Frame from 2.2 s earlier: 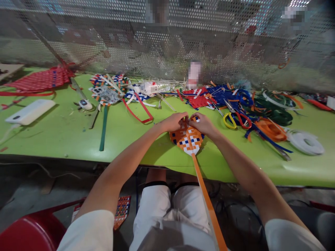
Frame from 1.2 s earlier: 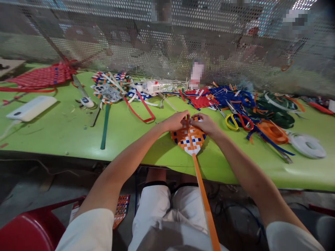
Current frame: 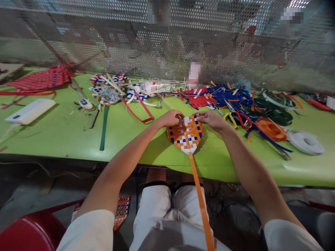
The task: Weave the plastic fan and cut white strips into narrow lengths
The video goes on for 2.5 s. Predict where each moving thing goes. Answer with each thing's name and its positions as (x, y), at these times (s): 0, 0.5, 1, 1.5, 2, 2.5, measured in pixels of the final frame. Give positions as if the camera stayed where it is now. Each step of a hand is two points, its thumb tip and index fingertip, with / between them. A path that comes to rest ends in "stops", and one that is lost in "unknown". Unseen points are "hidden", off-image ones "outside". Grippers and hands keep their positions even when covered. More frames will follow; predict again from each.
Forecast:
orange woven fan with handle: (186, 133) (183, 135) (178, 137) (181, 134) (205, 94) (176, 62)
left hand: (182, 121)/(184, 120) (179, 123)/(181, 123) (183, 123)/(183, 122) (184, 117)/(187, 116) (190, 112)/(189, 117) (181, 93)/(180, 97)
right hand: (194, 120)/(193, 119) (190, 120)/(194, 120) (187, 119)/(189, 120) (189, 117)/(196, 121) (229, 88)/(225, 98) (174, 123)/(171, 127)

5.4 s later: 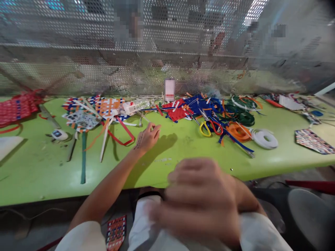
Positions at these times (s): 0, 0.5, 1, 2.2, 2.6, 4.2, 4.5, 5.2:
red woven mat: (175, 110) (175, 110) (176, 109) (155, 116) (156, 115) (156, 115) (157, 116) (160, 117)
short white strip scrap: hidden hidden hidden (174, 114) (175, 114) (180, 136) (197, 88) hidden
left hand: (159, 130)/(161, 126) (154, 128)/(155, 124) (153, 128)/(155, 126) (155, 124)/(151, 122) (155, 124)/(153, 123) (155, 124)/(150, 121) (156, 124)/(151, 121) (157, 126)/(154, 122)

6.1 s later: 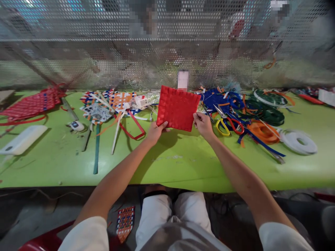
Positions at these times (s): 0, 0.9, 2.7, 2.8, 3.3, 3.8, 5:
red woven mat: (178, 109) (173, 116) (177, 127) (183, 137) outside hidden hidden
right hand: (192, 112)/(196, 122) (189, 115)/(191, 116) (186, 119)/(186, 117) (188, 121)/(189, 121) (197, 112)/(196, 117) (199, 116)/(197, 119) (243, 111)/(242, 113)

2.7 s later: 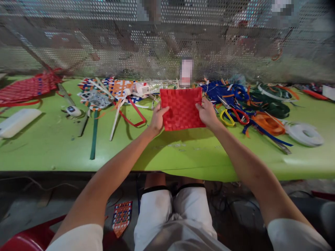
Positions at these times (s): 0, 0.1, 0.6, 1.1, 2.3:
red woven mat: (182, 109) (186, 123) outside hidden hidden
left hand: (167, 102)/(169, 101) (156, 97)/(164, 100) (161, 101)/(162, 106) (167, 103)/(168, 109) (166, 111)/(165, 104)
right hand: (189, 106)/(189, 105) (191, 108)/(192, 109) (201, 100)/(200, 106) (203, 104)/(200, 108) (248, 101)/(247, 104)

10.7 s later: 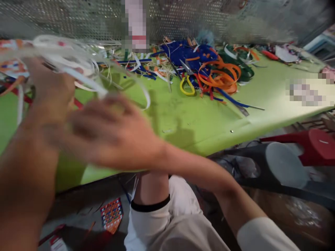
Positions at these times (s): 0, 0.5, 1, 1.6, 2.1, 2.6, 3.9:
coil of white plastic strip: hidden hidden (81, 80) (73, 80) (69, 81) (70, 81) (65, 85)

